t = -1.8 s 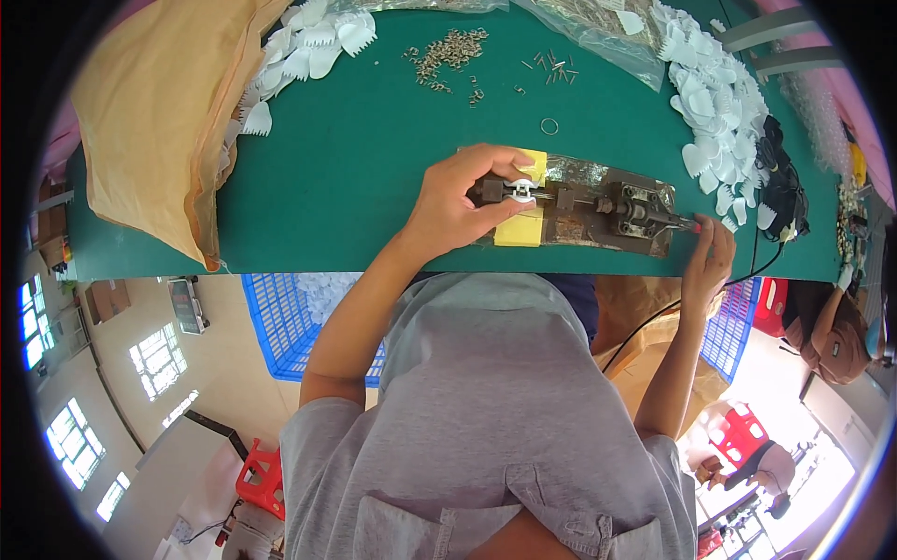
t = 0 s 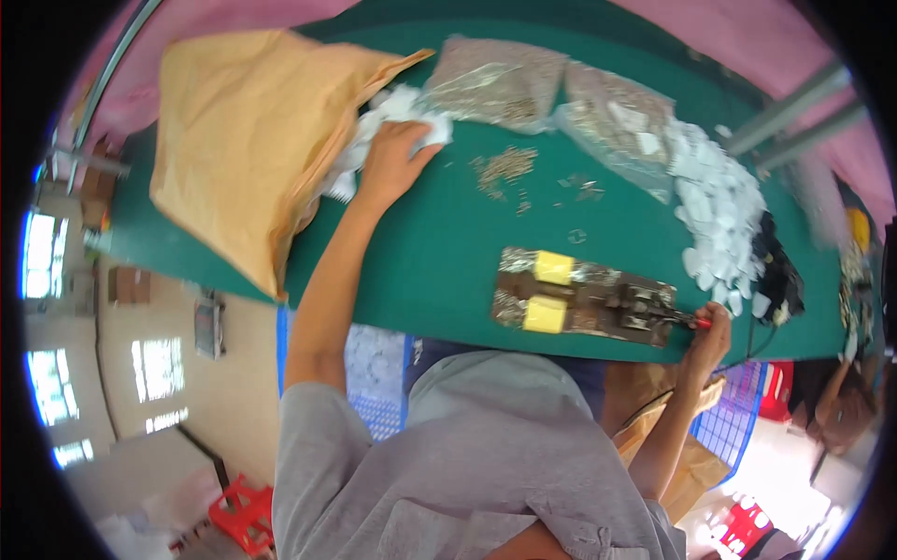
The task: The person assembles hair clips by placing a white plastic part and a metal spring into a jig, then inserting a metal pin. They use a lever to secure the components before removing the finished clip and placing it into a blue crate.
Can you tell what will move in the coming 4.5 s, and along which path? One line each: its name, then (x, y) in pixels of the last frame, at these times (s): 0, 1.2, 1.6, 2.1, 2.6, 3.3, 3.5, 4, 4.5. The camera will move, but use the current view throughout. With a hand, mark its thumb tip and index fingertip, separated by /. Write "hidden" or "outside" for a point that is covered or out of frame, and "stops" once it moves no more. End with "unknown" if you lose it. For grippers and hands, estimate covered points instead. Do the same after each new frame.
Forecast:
white plastic clip half: hidden (563, 258) (546, 277) (543, 280) hidden hidden hidden (547, 285) (553, 288)
metal pin: hidden hidden hidden hidden hidden (598, 198) (598, 204) (562, 289) (564, 291)
left hand: (429, 149)/(428, 129) (536, 313)/(540, 302) (536, 296)/(546, 257) (537, 299)/(542, 237) (535, 299)/(551, 283) stops
right hand: (720, 308)/(707, 302) (570, 263)/(571, 245) (561, 280)/(558, 266) (553, 284)/(551, 280) (604, 227)/(602, 220) (600, 203)/(607, 200) (605, 207)/(609, 204) (575, 295)/(579, 290) (630, 279)/(631, 272)

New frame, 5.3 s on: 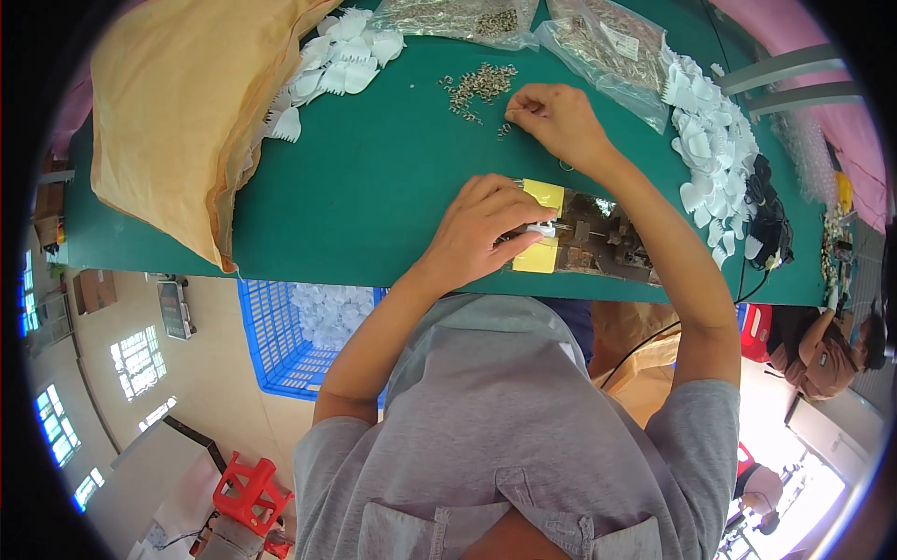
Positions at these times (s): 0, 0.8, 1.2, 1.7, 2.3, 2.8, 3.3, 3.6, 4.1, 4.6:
red-handled jig lever: (691, 260) (691, 260) (690, 258) (689, 256) (715, 258) (703, 263) (691, 262) stops
white plastic clip half: (541, 231) (539, 231) (541, 230) (542, 228) (534, 225) (340, 317) hidden hidden hidden hidden
small metal spring: (507, 122) (545, 221) (540, 221) (542, 221) (534, 220) hidden hidden hidden hidden hidden
white plastic clip half: hidden hidden hidden hidden hidden hidden hidden (288, 126) (319, 161) (536, 251)
white plastic clip half: hidden hidden hidden hidden hidden hidden hidden hidden (675, 101) (626, 100)
left hand: (538, 242)/(547, 217) (534, 239)/(536, 201) (536, 236)/(537, 190) (544, 237)/(537, 215) (537, 231)/(529, 214) (347, 245)/(337, 218) (291, 141)/(293, 119) (287, 135)/(290, 118) (328, 145)/(322, 139) (522, 258)/(531, 240)
right hand: (512, 118)/(516, 112) (553, 224)/(554, 217) (548, 221)/(552, 206) (692, 233)/(685, 227) (737, 227)/(701, 220) (729, 242)/(711, 239) (706, 195)/(701, 192) (672, 83)/(673, 73) (656, 98)/(663, 90) (635, 118)/(633, 104)

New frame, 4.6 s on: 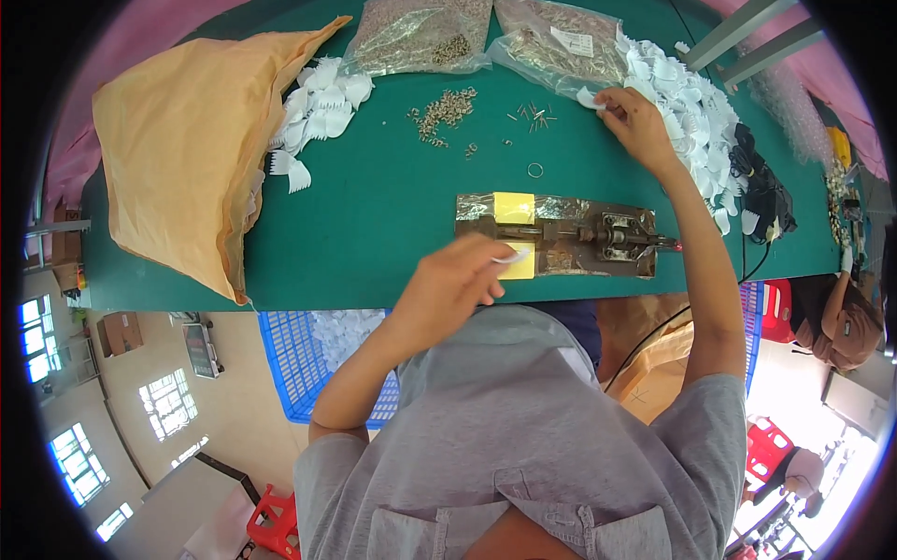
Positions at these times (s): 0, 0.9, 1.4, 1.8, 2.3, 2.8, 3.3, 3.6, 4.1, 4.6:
white plastic clip half: (512, 258) (521, 242) (518, 239) stops
white plastic clip half: (590, 98) (459, 123) (475, 145) (512, 218) (509, 226) stops
left hand: (498, 266)/(506, 248) (507, 250)/(520, 238) (506, 242)/(508, 227) (501, 245)/(504, 227) (501, 243)/(492, 198) (504, 247)/(498, 197) stops
right hand: (603, 114)/(599, 100) (493, 134)/(494, 108) (488, 138)/(484, 128) (531, 221)/(520, 212) (527, 222)/(516, 207) (523, 243)/(519, 227) (526, 245)/(522, 233) (533, 222)/(533, 214) (546, 205)/(542, 198) (549, 210)/(552, 203)

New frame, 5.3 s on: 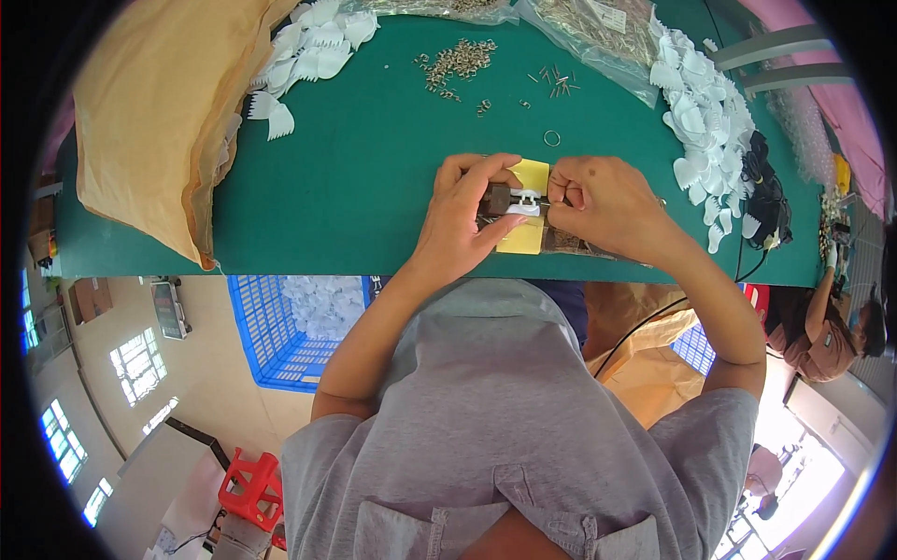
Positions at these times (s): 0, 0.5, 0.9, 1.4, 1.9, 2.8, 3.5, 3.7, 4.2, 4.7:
red-handled jig lever: (688, 241) (688, 241) (675, 233) (670, 210) (693, 215) stops
small metal spring: (524, 104) (524, 104) (524, 104) (524, 104) (521, 107) (533, 194) stops
left hand: (519, 219)/(512, 159) (520, 217)/(519, 163) (509, 218)/(505, 159) (518, 214)/(511, 167) (523, 214)/(514, 158) (522, 216)/(515, 157) (524, 214)/(516, 158) (533, 215)/(524, 167) (532, 210)/(525, 191) (529, 206)/(522, 190)
right hand: (559, 214)/(567, 204) (576, 241)/(586, 184) (671, 236)/(693, 205) (661, 183)/(673, 162) (527, 108)/(525, 102) (544, 195)/(544, 188) (545, 200)/(547, 194) (544, 195)/(546, 188) (643, 166)/(642, 147) (699, 196)/(697, 201)

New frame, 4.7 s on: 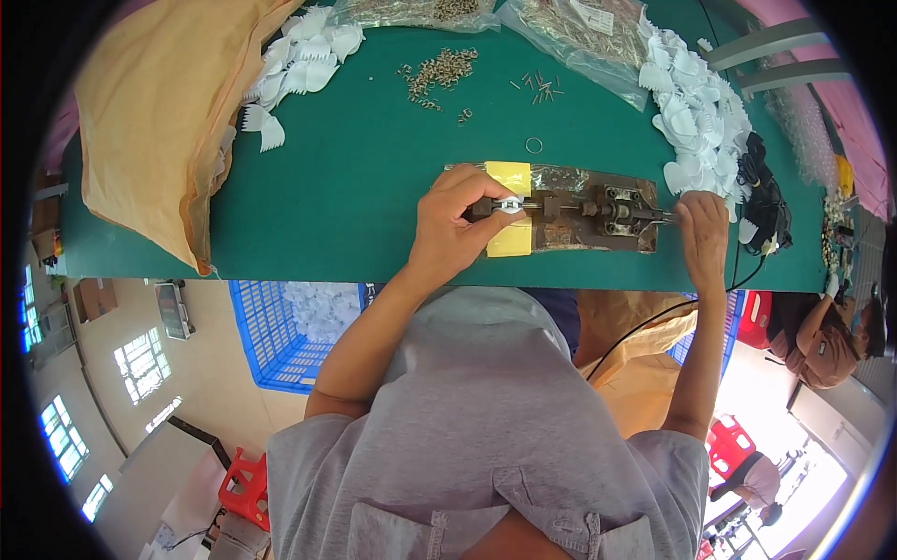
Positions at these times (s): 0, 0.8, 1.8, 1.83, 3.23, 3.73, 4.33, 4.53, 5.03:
white plastic clip half: (272, 134) (272, 134) (307, 140) (329, 143) (511, 216) (510, 215) (512, 215) (506, 211) (516, 212)
white plastic clip half: hidden hidden hidden hidden (541, 151) (504, 187) (509, 201) (508, 198) (518, 199)
white plastic clip half: hidden hidden (653, 58) (653, 58) (587, 88) stops
left hand: (512, 214)/(505, 198) (512, 217)/(502, 200) (300, 144)/(296, 135) (325, 147)/(323, 134) (502, 223)/(500, 202) (497, 222)/(495, 162) (500, 223)/(496, 159) (500, 221)/(497, 159) (507, 219)/(504, 172)
right hand: (691, 202)/(689, 206) (742, 189)/(731, 199) (658, 78)/(659, 68) (650, 65)/(651, 52) (565, 151)/(548, 129) (527, 194)/(516, 183) (529, 215)/(533, 203) (526, 216)/(529, 207) (476, 114)/(476, 104)

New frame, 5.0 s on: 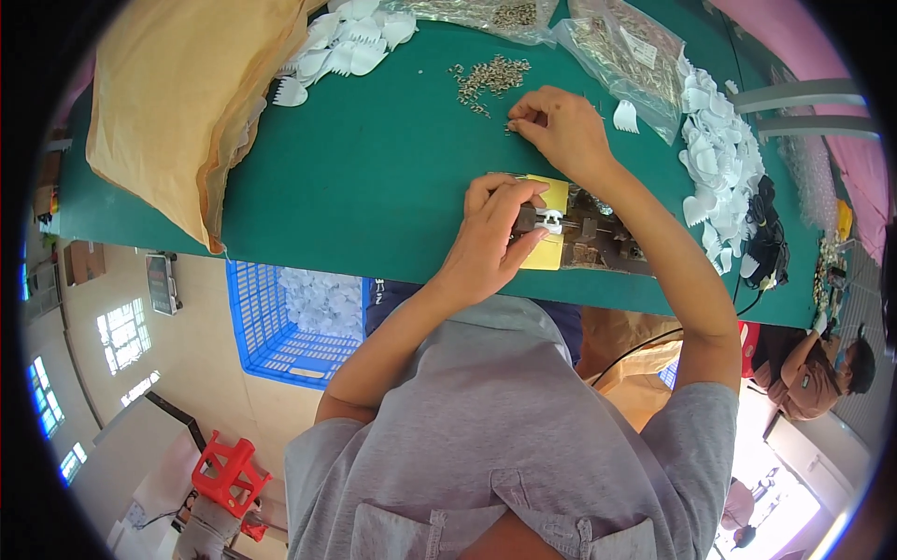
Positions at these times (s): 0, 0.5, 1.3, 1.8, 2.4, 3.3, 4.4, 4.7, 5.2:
red-handled jig lever: (695, 253) (695, 253) (695, 253) (695, 253) (695, 253) (695, 253) (695, 253) (688, 250) (726, 259)
small metal spring: (510, 127) (536, 148) (561, 176) (550, 217) (547, 218) stops
metal pin: hidden hidden hidden hidden hidden (592, 121) (561, 221) (564, 224) hidden
left hand: (536, 232)/(543, 187) (537, 232)/(544, 189) (536, 235)/(541, 189) (539, 234)/(535, 175) (537, 235)/(534, 175) (543, 233)/(539, 213) stops
right hand: (515, 124)/(515, 114) (549, 150)/(537, 142) (567, 173)/(566, 173) (562, 216)/(562, 215) (559, 224)/(558, 218) (595, 127)/(598, 124) (568, 232)/(571, 223) (661, 226)/(671, 209) (768, 234)/(741, 224)

